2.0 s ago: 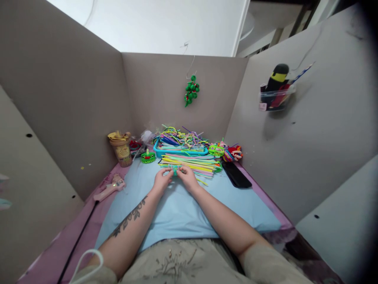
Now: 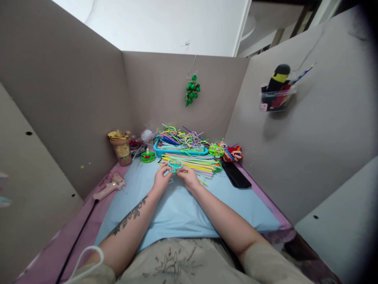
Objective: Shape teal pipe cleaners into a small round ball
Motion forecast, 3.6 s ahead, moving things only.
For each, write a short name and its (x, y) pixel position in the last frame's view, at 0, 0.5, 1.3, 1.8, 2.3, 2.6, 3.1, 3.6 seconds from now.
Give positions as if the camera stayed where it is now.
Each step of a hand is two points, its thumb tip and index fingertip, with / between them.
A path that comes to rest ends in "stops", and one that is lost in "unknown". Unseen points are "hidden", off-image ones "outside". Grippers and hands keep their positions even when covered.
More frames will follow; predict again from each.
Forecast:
teal pipe cleaner weave: (175, 167) (175, 167) (176, 172) (174, 175) (173, 177) (173, 177) (173, 175) (174, 173)
right hand: (176, 173)/(178, 172) (177, 170)/(180, 170) (175, 176)/(174, 169) (173, 179)/(172, 174) (172, 180)/(170, 175) (174, 180)/(171, 176) (177, 175)/(176, 167) (178, 171)/(179, 170)

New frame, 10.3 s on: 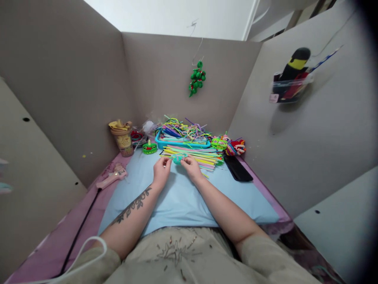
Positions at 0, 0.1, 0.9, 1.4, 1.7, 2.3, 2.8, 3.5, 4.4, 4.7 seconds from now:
left hand: (171, 161)/(171, 162) (172, 161)/(173, 161) (177, 164)/(178, 166) (176, 165)/(177, 169) (176, 164)/(176, 168) (177, 164)/(175, 169) (177, 166)/(175, 166) (174, 165)/(173, 166) stops

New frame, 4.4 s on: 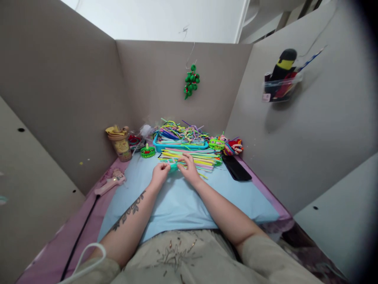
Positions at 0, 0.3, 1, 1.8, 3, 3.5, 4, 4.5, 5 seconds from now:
right hand: (177, 166)/(177, 162) (175, 168)/(174, 165) (176, 168)/(173, 167) (176, 168)/(173, 168) (177, 169)/(173, 169) (175, 168)/(176, 166) (176, 168)/(178, 168) (178, 165)/(180, 166) (176, 169)/(178, 170)

